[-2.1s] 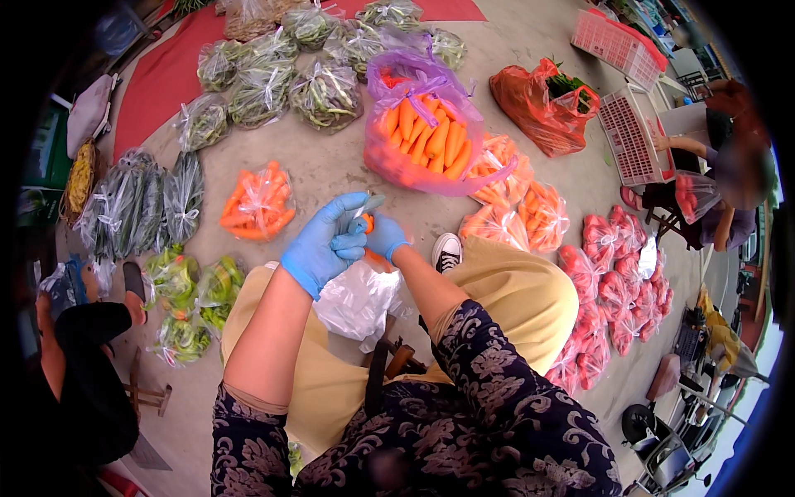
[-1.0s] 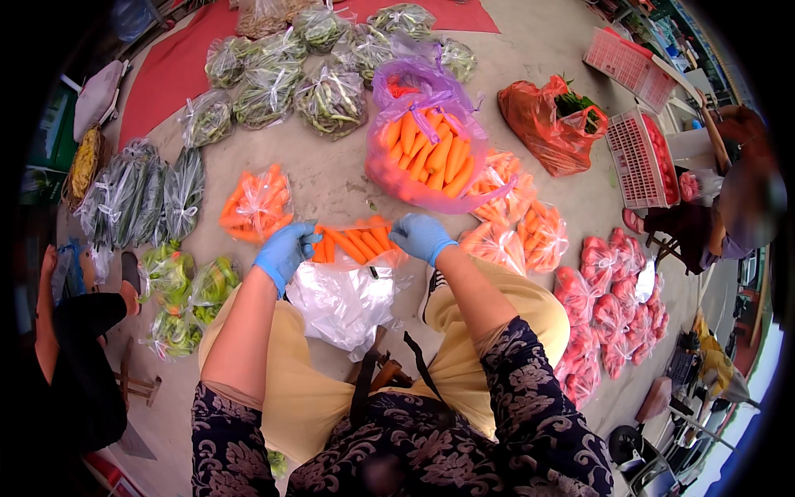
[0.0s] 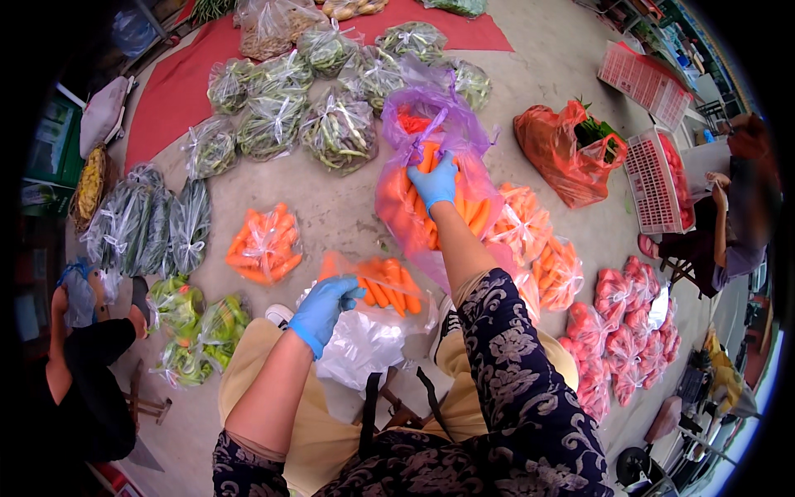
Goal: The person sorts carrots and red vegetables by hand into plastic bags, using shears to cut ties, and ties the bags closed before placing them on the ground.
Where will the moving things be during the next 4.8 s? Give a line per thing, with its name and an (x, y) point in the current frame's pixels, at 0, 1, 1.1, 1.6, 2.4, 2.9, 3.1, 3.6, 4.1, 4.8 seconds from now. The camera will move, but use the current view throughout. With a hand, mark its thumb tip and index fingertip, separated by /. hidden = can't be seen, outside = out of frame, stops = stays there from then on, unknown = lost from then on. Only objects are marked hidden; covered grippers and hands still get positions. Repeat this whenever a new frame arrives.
clear plastic bag of carrots: (383, 286) (377, 300) (378, 302) (384, 298) (375, 289) (362, 299) (375, 291) (356, 293) (356, 333) (359, 344)
handful of carrots: (429, 168) (449, 272) (444, 286) (380, 268) hidden hidden hidden hidden hidden hidden
pair of carrots: hidden hidden hidden hidden (463, 188) (389, 296) (396, 275) hidden hidden hidden
left hand: (348, 280)/(356, 282) (343, 270)/(346, 273) (343, 272)/(345, 274) (362, 279)/(356, 288) (342, 274)/(349, 277) (335, 275)/(342, 275) (350, 275)/(356, 276) (300, 266)/(304, 267) (304, 316)/(313, 313) (318, 339)/(325, 325)
right hand: (411, 170)/(444, 153) (451, 246)/(428, 248) (446, 257)/(421, 258) (371, 277)/(374, 265) (449, 210)/(468, 202) (402, 324)/(393, 309) (381, 308)/(384, 293) (439, 309)/(440, 307) (420, 326)/(426, 325) (396, 316)/(404, 316)

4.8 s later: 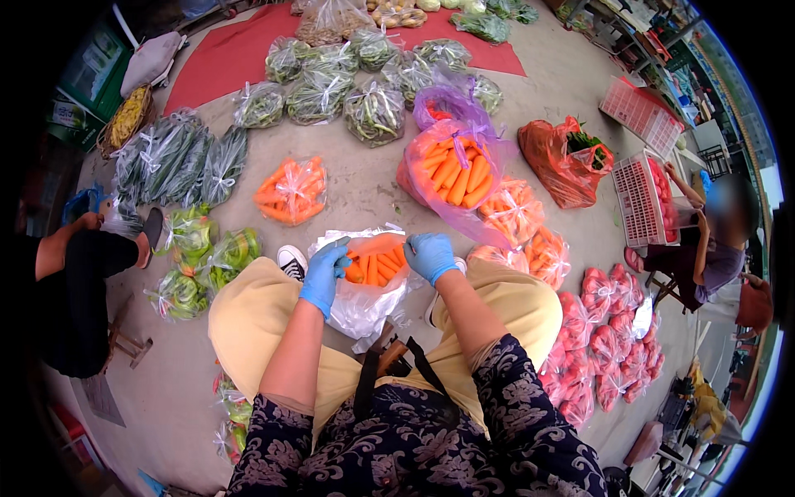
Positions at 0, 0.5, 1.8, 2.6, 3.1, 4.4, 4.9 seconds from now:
clear plastic bag of carrots: (374, 263) (390, 239) (395, 244) (375, 249) (364, 238) (369, 228) (367, 229)
left hand: (341, 246)/(347, 240) (353, 224)/(358, 224) (358, 224)/(361, 220) (334, 238)/(340, 230) (309, 225)/(316, 220) (342, 248)/(335, 249) (330, 243)/(329, 245)
right hand: (409, 245)/(416, 249) (443, 199)/(449, 202) (467, 216)/(447, 214) (419, 244)/(439, 227) (415, 206)/(402, 209) (411, 213)/(415, 218) (399, 223)/(403, 228)

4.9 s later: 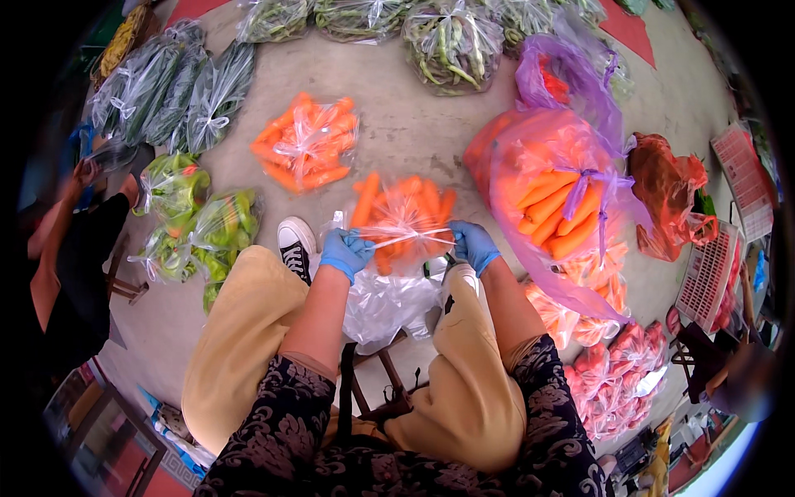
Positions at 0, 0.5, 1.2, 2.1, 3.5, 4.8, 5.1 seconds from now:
clear plastic bag of carrots: (402, 221) (405, 215) (408, 222) (405, 114) (402, 133) stops
stack of empty plastic bags: (388, 306) (388, 306) (388, 306) (388, 306) (377, 262) (375, 481) outside
left hand: (348, 231)/(345, 236) (401, 239)/(406, 216) (381, 227)/(382, 210) (389, 113)/(389, 127) (319, 252)/(323, 246) (280, 443)/(289, 461) outside
right hand: (449, 223)/(453, 232) (417, 240)/(401, 242) (458, 225)/(449, 227) (446, 236)/(450, 225) (428, 266)/(432, 253) (420, 384)/(433, 370) outside

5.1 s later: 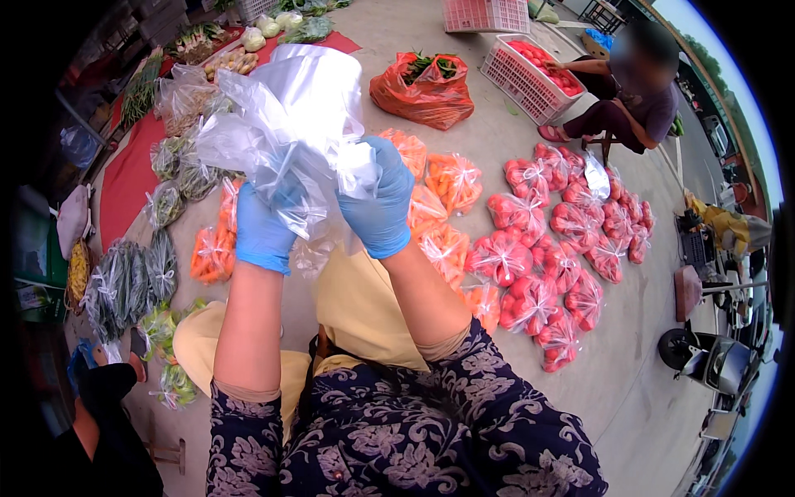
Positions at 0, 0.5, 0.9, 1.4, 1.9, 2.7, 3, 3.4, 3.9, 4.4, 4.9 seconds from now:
stack of empty plastic bags: (292, 130) (421, 252) (435, 265) (456, 252) stops
single clear plastic bag: hidden hidden (421, 185) (357, 161) (324, 183) (326, 192) (279, 213) (285, 248) (310, 210) (316, 165) (284, 191)
left hand: (262, 163)/(271, 156) (383, 228)/(393, 226) (397, 192)/(408, 197) (307, 147)/(324, 135) (312, 163)/(319, 155) (266, 178)/(279, 170) (240, 223)/(247, 219) (251, 251)/(247, 254) (283, 237)/(275, 243) (218, 242)/(212, 239) (247, 200)/(247, 192)
right hand: (339, 174)/(353, 153) (435, 233)/(442, 228) (434, 219)/(446, 216) (400, 185)/(396, 177) (364, 205)/(352, 181) (459, 155)/(389, 134) (350, 183)/(305, 202) (309, 219)/(305, 224) (323, 203)/(323, 214) (367, 129)/(359, 137) (319, 185)/(320, 179)

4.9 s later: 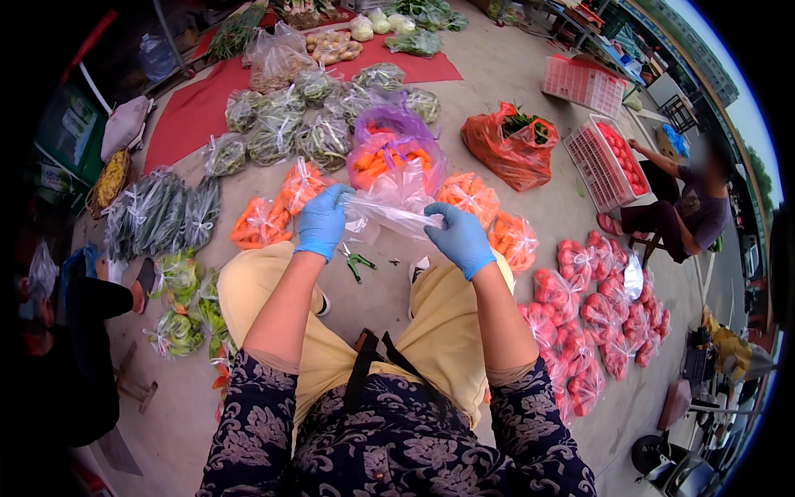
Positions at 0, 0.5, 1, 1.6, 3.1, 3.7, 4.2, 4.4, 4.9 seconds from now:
single clear plastic bag: (388, 209) (373, 195) (373, 227) (380, 214) (390, 218) (383, 230) (388, 205) stops
pair of carrots: hidden hidden hidden hidden (436, 224) (386, 259) (387, 219) stops
left hand: (344, 200)/(346, 191) (332, 245)/(331, 238) (333, 215)/(341, 214) (368, 234)/(373, 218) (372, 220)/(379, 216) (358, 231)/(363, 236) (379, 186)/(355, 169) (366, 184)/(349, 177) (351, 177)/(342, 175)
right hand: (428, 221)/(428, 213) (404, 252)/(404, 237) (413, 219)/(417, 210) (388, 228)/(385, 229) (433, 225)/(424, 216) (383, 254)/(378, 259) (390, 143)/(393, 140) (373, 142)/(376, 141) (383, 153)/(383, 140)

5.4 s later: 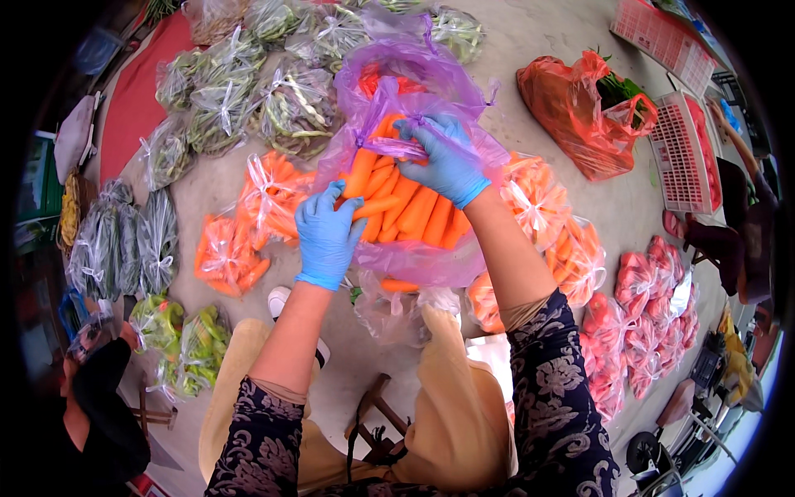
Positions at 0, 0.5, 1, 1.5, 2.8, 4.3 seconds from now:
single clear plastic bag: (395, 308) (395, 308) (395, 308) hidden (391, 292) (403, 298)
thick carrot: (360, 171) (354, 171) (367, 187) hidden (384, 289) hidden
long carrot: hidden hidden (420, 201) (439, 227) hidden hidden
left hand: (362, 225)/(357, 200) (365, 191)/(342, 159) (380, 212)/(352, 205) (435, 284)/(428, 227) (331, 298)/(340, 286) (348, 302)/(352, 295)
right hand: (407, 163)/(404, 133) (433, 198)/(451, 179) (411, 219)/(409, 208) (425, 260)/(409, 235) (441, 286)/(441, 262) (430, 202)/(447, 184)

